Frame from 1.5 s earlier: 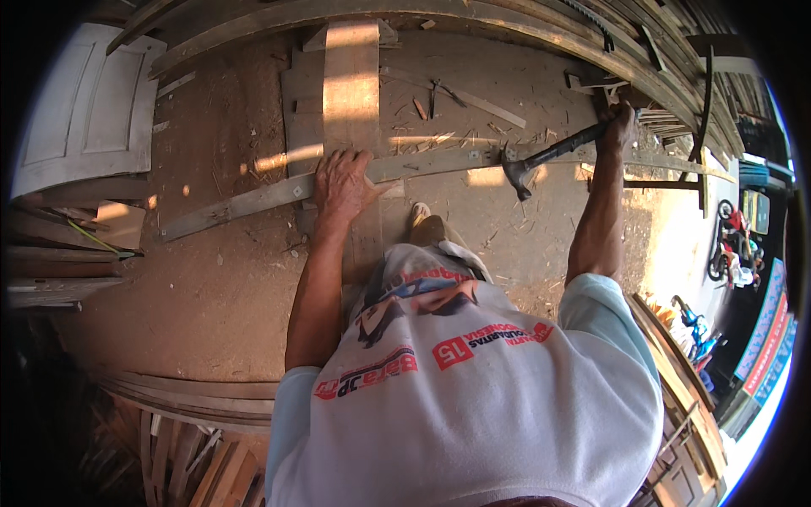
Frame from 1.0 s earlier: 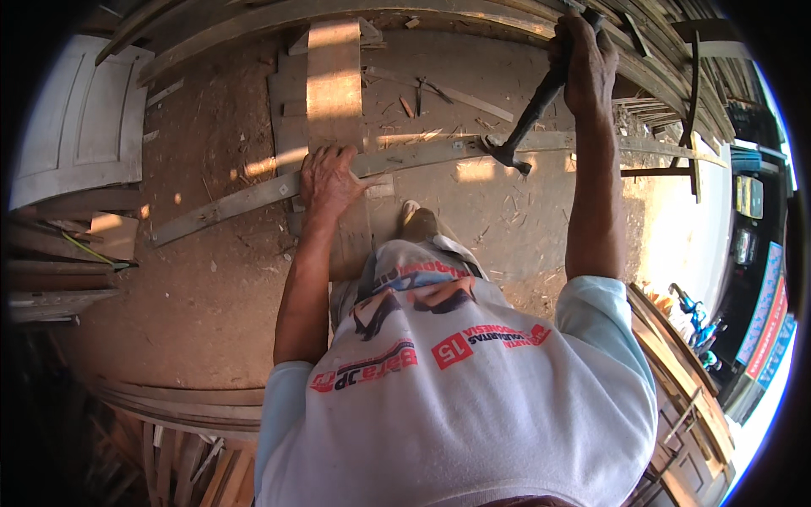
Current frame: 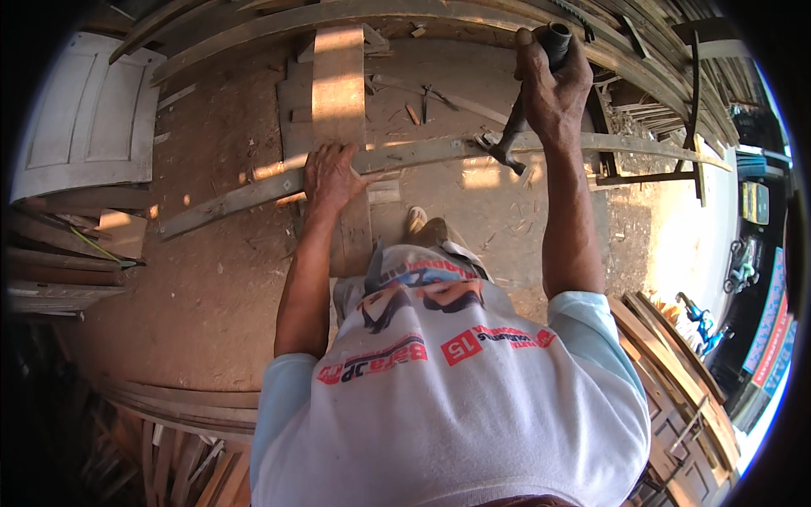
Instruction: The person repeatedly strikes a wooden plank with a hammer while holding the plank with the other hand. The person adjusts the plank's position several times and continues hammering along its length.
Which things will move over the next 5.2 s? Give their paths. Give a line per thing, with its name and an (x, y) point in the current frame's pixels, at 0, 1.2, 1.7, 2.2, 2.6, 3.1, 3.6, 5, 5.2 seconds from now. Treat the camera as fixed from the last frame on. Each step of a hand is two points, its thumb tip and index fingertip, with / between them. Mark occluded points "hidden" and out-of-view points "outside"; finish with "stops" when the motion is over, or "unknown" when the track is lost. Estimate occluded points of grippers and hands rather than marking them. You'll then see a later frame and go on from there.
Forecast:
black claw hammer: (520, 117) (533, 109) (557, 121) (551, 122) (571, 114) (538, 100) (583, 108) (526, 197) (575, 169)
long narrow wooden plank: (440, 150) (439, 152) (440, 153) (441, 151) (451, 148) (439, 145) (458, 146) (514, 125) (496, 131)
left hand: (373, 177)/(354, 147) (363, 180)/(343, 153) (369, 184)/(344, 156) (375, 184)/(351, 160) (374, 173)/(355, 151) (380, 177)/(359, 146) (390, 172)/(368, 142) (516, 180)/(531, 160) (453, 154)/(452, 113)
right hand: (522, 34)/(529, 43) (574, 29)/(566, 41) (613, 92)/(604, 103) (586, 80)/(587, 99) (621, 74)/(616, 86) (568, 79)/(562, 85) (624, 67)/(625, 83) (527, 240)/(532, 226) (562, 203)/(558, 212)

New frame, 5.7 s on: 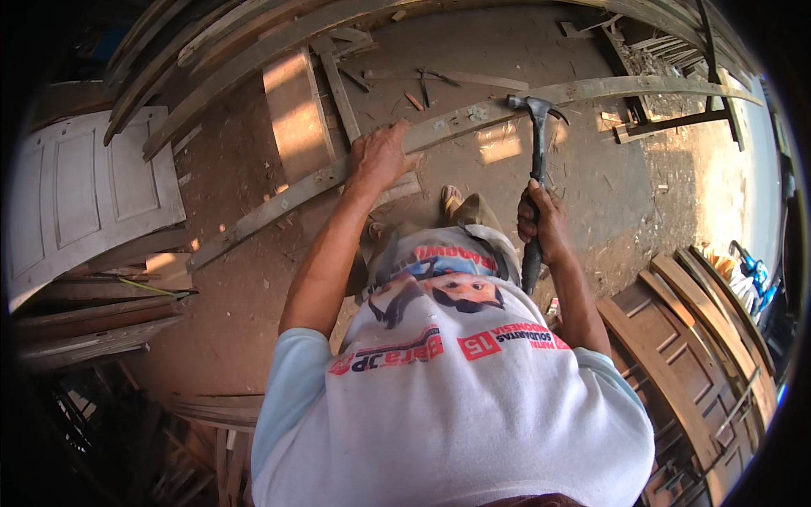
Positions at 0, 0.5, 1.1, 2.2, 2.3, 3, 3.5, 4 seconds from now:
black claw hammer: (539, 158) (521, 157) (576, 132) (490, 163) (473, 175) (516, 154) (535, 149) (524, 154)
long narrow wooden plank: (456, 122) (453, 122) (459, 121) (438, 131) (460, 120) stops
left hand: (417, 157)/(401, 132) (417, 158)/(402, 131) (417, 156)/(400, 132) (420, 153)/(404, 126) (417, 153)/(402, 126) (421, 148)/(403, 123) (422, 152)/(404, 126) (418, 143)/(398, 114)
right hand: (530, 183)/(528, 201) (517, 188)/(518, 205) (536, 191)/(548, 191) (509, 208)/(524, 205) (499, 212)/(516, 206) (513, 186)/(533, 194) (521, 189)/(535, 202) (517, 189)/(530, 200)

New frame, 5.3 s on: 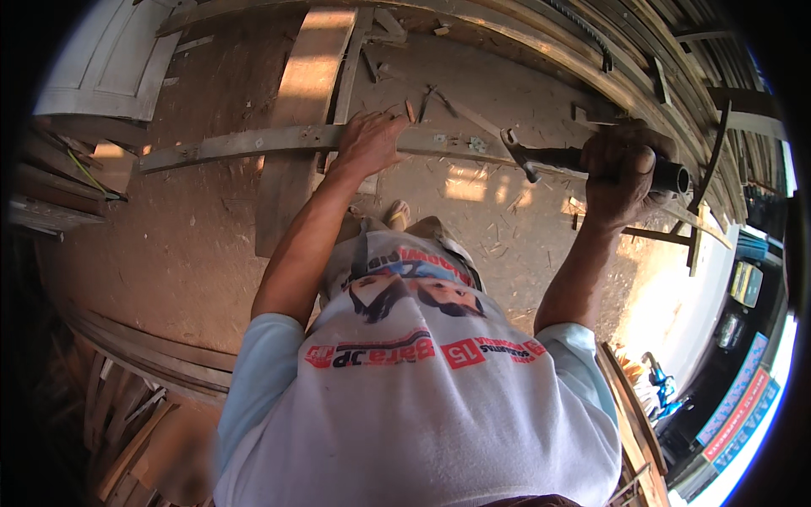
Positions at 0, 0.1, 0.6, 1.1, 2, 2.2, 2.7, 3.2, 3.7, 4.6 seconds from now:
black claw hammer: (564, 158) (532, 152) (535, 125) (538, 129) (551, 143) (542, 132) (552, 169) (523, 188) (479, 202) (573, 159)
long narrow wooden plank: (454, 143) (453, 144) (455, 145) (454, 147) (445, 157) stops
left hand: (404, 155)/(399, 126) (402, 156)/(400, 124) (408, 156)/(406, 125) (411, 161)/(409, 129) (397, 168)/(393, 144) (403, 170)/(398, 143) (472, 193)/(463, 194) (467, 167)/(455, 182) (477, 182)/(451, 163) (392, 172)/(371, 132)
right hand: (638, 142)/(632, 137) (564, 113)/(569, 116) (608, 80)/(588, 46) (599, 65)/(591, 92) (629, 77)/(615, 96) (605, 58)/(587, 67) (655, 142)/(638, 142) (602, 185)/(577, 189) (520, 220)/(502, 218) (656, 120)/(618, 114)

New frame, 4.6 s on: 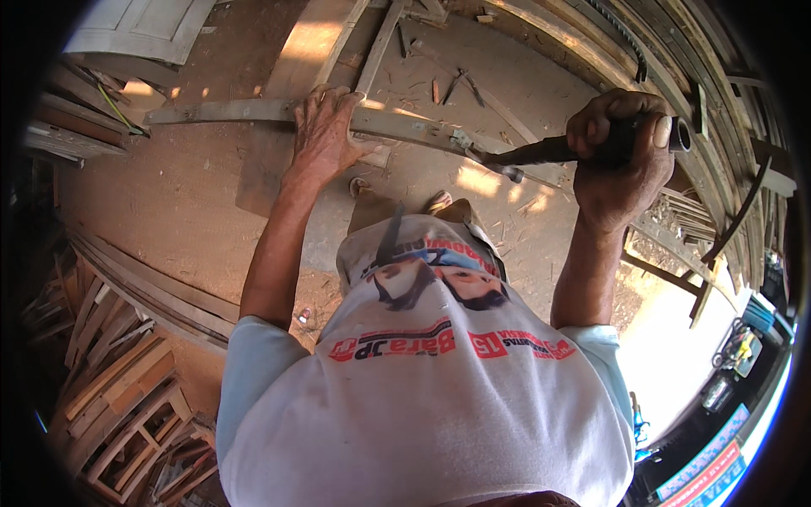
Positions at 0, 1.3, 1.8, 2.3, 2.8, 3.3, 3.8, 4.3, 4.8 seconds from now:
black claw hammer: (547, 151) (640, 204) (583, 237) (489, 157) (577, 101) outside outside outside outside
long narrow wooden plank: (444, 137) (458, 142) (440, 125) (460, 144) (514, 205) stops
left hand: (377, 144)/(361, 100) (363, 141)/(350, 106) (345, 130)/(334, 85) (336, 133)/(316, 90) (489, 128)/(494, 93) outside outside (535, 23)/outside (355, 157)/(346, 150)
right hand: (666, 119)/(617, 105) (717, 207)/(701, 218) (694, 266)/(673, 259) (609, 147)/(577, 150) (662, 105)/(640, 91) (656, 191)/(647, 192) (646, 225)/(643, 230) (628, 204)/(631, 206) (560, 183)/(573, 173)

